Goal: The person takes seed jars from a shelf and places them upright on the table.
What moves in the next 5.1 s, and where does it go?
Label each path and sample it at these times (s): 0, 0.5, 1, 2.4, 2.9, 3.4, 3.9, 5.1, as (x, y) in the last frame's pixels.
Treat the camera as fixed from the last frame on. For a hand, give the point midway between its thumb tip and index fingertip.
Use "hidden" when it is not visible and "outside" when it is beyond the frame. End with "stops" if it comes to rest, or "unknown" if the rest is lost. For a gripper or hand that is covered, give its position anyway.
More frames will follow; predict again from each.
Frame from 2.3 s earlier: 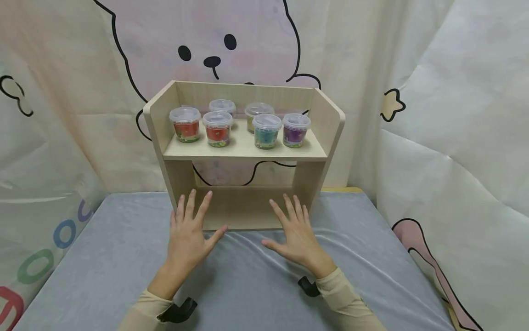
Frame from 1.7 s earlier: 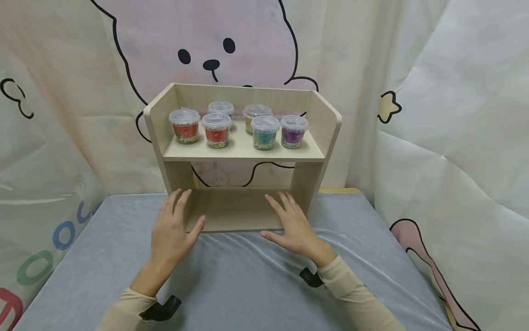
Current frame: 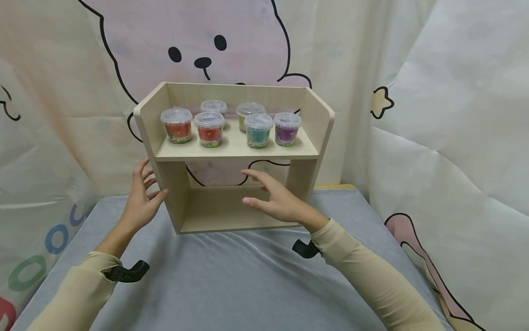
red-labeled seed jar: (209, 130) (209, 130) (209, 130) (209, 129) (208, 131) (200, 134) (197, 151) (190, 212)
right hand: (246, 186) (234, 159) (228, 138) (213, 116) (210, 119) (203, 124) (203, 140) (194, 207)

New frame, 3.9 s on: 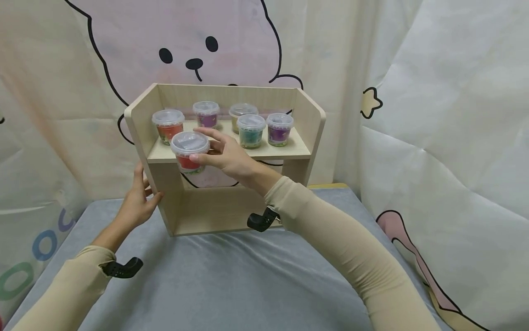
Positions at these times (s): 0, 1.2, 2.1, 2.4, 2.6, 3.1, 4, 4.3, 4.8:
red-labeled seed jar: (190, 152) (183, 213) (185, 242) (183, 249) (183, 251) (181, 257) stops
right hand: (195, 142) (188, 209) (188, 240) (186, 246) (186, 249) (184, 256) (191, 242) (194, 234) (195, 217)

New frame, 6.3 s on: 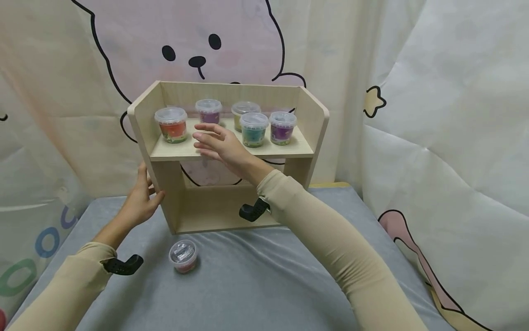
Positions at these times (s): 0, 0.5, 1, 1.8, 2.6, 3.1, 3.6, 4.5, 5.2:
orange-red-labeled seed jar: (172, 124) (172, 124) (172, 124) (168, 127) (169, 133) (175, 138) (176, 145) (187, 169) (201, 185)
right hand: (199, 130) (188, 117) (183, 114) (172, 116) (173, 122) (181, 129) (184, 135) (197, 162) (209, 180)

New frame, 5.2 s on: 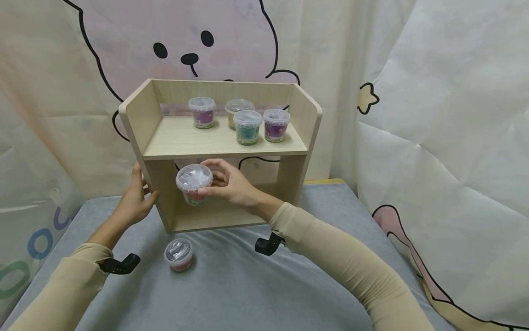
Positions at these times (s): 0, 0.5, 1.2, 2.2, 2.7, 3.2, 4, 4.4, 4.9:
orange-red-labeled seed jar: (194, 184) (203, 198) (209, 225) (208, 248) stops
right hand: (203, 179) (212, 194) (216, 222) (215, 247) (216, 249) (221, 231) (238, 204) (248, 186) (263, 160)

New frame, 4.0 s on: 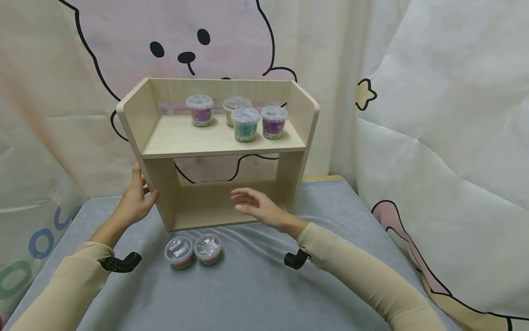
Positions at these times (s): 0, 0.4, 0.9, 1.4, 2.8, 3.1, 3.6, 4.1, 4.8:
teal-labeled seed jar: (246, 124) (246, 124) (246, 124) (246, 124) (243, 125) (242, 124) (240, 126) (240, 129) (251, 146)
right hand: (237, 201) (247, 184) (261, 157) (267, 132) (248, 112) (247, 112) (244, 115) (243, 118) (255, 138)

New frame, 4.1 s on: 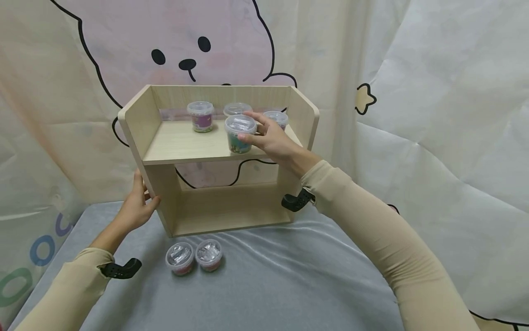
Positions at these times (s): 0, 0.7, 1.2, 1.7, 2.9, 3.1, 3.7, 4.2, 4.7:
teal-labeled seed jar: (241, 134) (252, 152) (253, 177) (250, 197) (244, 232) (241, 240) (237, 247) stops
right hand: (244, 123) (256, 143) (258, 172) (254, 193) (248, 230) (245, 237) (240, 246) (239, 248) (239, 243)

